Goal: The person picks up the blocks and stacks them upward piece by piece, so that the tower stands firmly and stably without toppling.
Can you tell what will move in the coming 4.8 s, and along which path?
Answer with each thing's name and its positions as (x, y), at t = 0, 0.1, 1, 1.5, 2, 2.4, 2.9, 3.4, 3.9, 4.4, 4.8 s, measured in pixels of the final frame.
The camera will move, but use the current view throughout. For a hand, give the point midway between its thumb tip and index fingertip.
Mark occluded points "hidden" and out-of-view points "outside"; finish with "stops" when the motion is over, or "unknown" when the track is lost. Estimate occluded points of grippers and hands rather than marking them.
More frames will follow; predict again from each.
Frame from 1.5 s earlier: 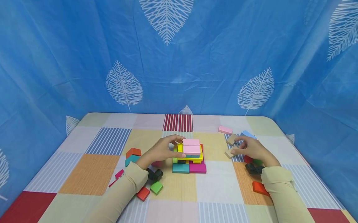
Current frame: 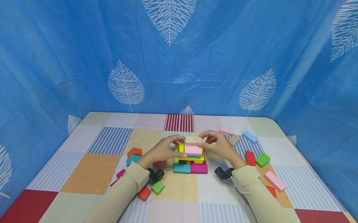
natural wood block: (234, 140) (234, 140) (234, 141) (234, 141) (225, 148) (218, 138) (201, 148) (196, 149) stops
right hand: (201, 141) (201, 142) (210, 135) (237, 137) (231, 150) (225, 139) (209, 149) (203, 151) (202, 149) (200, 147) (209, 138)

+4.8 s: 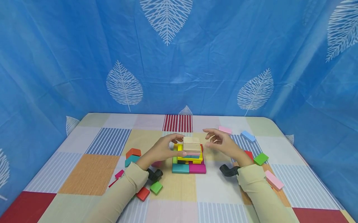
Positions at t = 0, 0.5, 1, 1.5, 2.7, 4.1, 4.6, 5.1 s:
light pink block: (225, 129) (224, 130) (224, 130) (220, 130) (194, 137) stops
right hand: (207, 138) (230, 131) (231, 133) (226, 132) (202, 138) (219, 144) (256, 159) (275, 173)

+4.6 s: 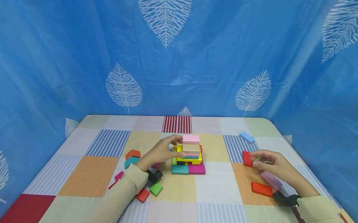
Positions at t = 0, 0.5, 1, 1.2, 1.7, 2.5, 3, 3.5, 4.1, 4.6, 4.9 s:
light pink block: (271, 180) (271, 180) (272, 179) (271, 177) (271, 172) (252, 159) (231, 154) (216, 150) (200, 148) (193, 146) (192, 146)
right hand: (254, 160) (273, 174) (275, 183) (278, 181) (279, 175) (260, 161) (239, 156) (223, 152) (208, 148) (203, 146) (202, 144)

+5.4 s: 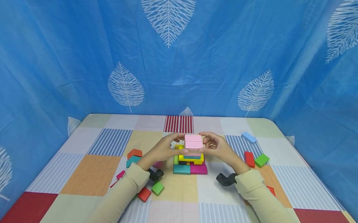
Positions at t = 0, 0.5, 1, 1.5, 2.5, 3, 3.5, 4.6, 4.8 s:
red block: (249, 159) (249, 159) (250, 159) (242, 161) (215, 137) (198, 137) (194, 136) stops
right hand: (201, 142) (226, 142) (250, 157) (246, 161) (221, 138) (205, 137) (201, 137) (231, 152) (240, 158)

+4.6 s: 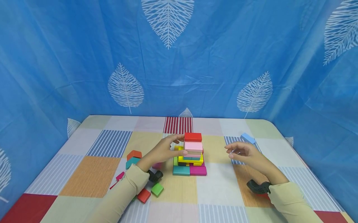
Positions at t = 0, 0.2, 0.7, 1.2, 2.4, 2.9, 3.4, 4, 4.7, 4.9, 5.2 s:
orange-red block: (262, 194) (262, 194) (262, 194) hidden (242, 167) (226, 155) (215, 146) (199, 142) (194, 143) stops
right hand: (229, 152) (238, 158) (258, 175) unknown

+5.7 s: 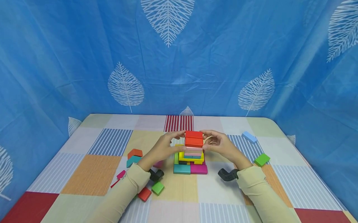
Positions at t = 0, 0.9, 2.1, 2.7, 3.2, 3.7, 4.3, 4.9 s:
small pink square block: (159, 164) (159, 164) (159, 164) (159, 164) (159, 164) (162, 156) (181, 131) (188, 132)
left hand: (187, 140) (188, 141) (188, 140) (182, 142) (158, 162) (162, 158) (183, 133) (189, 133)

